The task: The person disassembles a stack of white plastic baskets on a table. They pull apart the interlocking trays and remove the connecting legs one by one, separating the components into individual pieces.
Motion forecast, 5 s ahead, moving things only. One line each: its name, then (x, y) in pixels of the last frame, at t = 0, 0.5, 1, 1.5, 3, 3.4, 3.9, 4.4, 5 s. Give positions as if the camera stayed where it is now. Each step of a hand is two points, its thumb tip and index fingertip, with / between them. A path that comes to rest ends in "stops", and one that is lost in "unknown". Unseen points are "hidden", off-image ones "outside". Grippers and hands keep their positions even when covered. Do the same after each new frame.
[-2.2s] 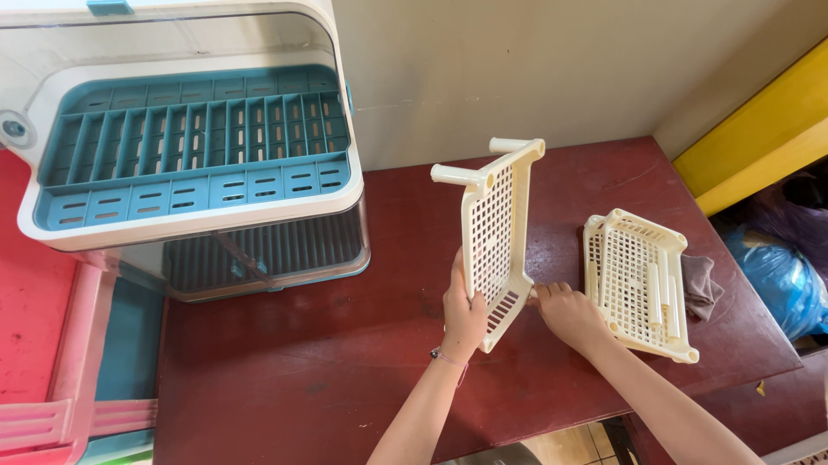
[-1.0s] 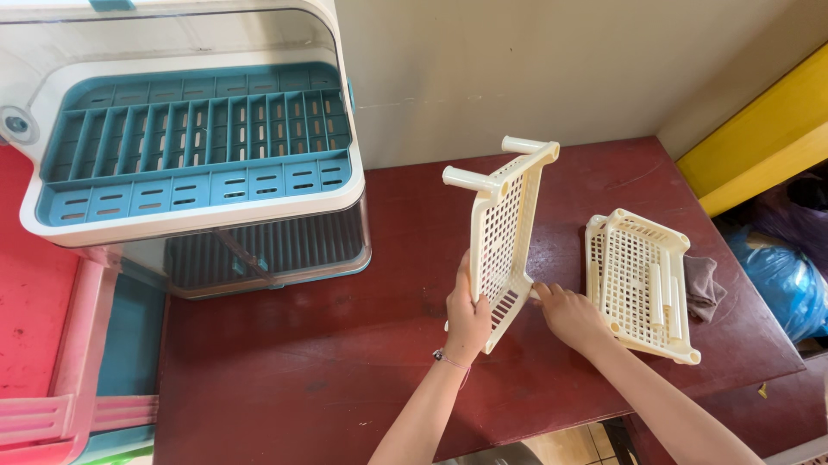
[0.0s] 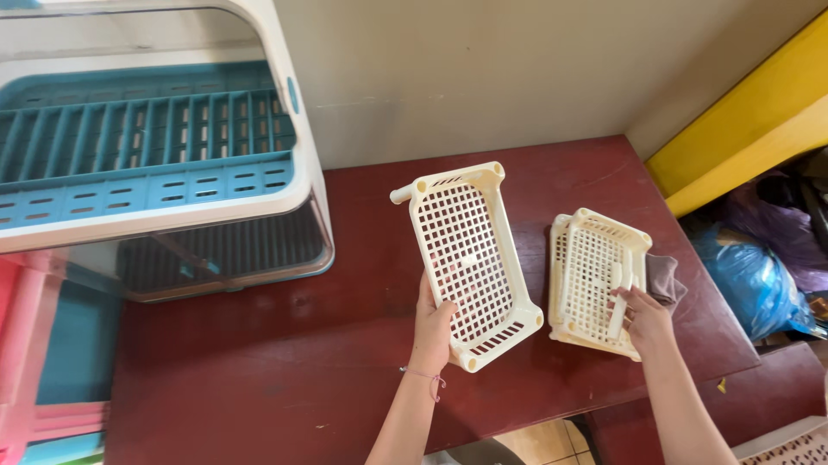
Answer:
white perforated plastic basket tray: (470, 264) (496, 273) (497, 270) (483, 260) (494, 271) (501, 272) (504, 275) (507, 277) (511, 278)
left hand: (455, 305)/(443, 260) (483, 314)/(466, 271) (492, 313)/(470, 271) (487, 308)/(457, 270) (474, 312)/(467, 283) (478, 311)/(474, 284) (481, 314)/(481, 290) (482, 316)/(483, 292) (489, 318)/(492, 294)
right hand: (623, 291)/(620, 284) (618, 293)/(624, 285) (623, 292)/(619, 291) (552, 309)/(555, 290) (592, 283)/(581, 268) (599, 277)/(588, 266) (601, 277)/(589, 265) (598, 279)/(589, 268) (598, 272)/(588, 263)

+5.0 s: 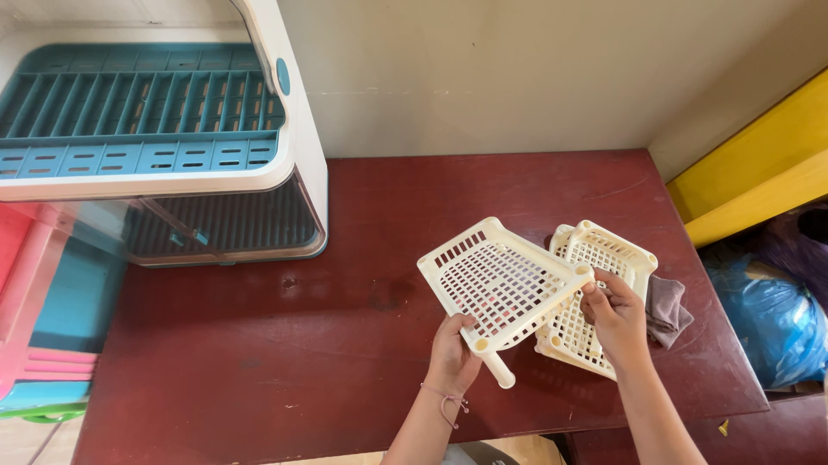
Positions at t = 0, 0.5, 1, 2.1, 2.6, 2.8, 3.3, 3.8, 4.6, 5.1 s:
white perforated plastic basket tray: (498, 283) (486, 256) (444, 283) (460, 298) (486, 325) (484, 334) (483, 321) (456, 301) (435, 288) (466, 274)
left hand: (470, 320)/(477, 297) (463, 301)/(466, 273) (412, 317)/(414, 277) (414, 292)/(433, 296) (444, 320)/(461, 319) (447, 334)/(457, 320) (446, 341)/(456, 331) (412, 316)/(421, 295) (399, 304)/(401, 281) (490, 323)/(457, 276)
right hand: (588, 285)/(581, 275) (564, 299)/(553, 291) (531, 297)/(528, 281) (543, 242)/(546, 231) (546, 253)/(537, 236) (545, 258)/(541, 243) (543, 256)/(539, 244) (535, 276)/(530, 256) (534, 266)/(537, 261) (463, 280)/(463, 271)

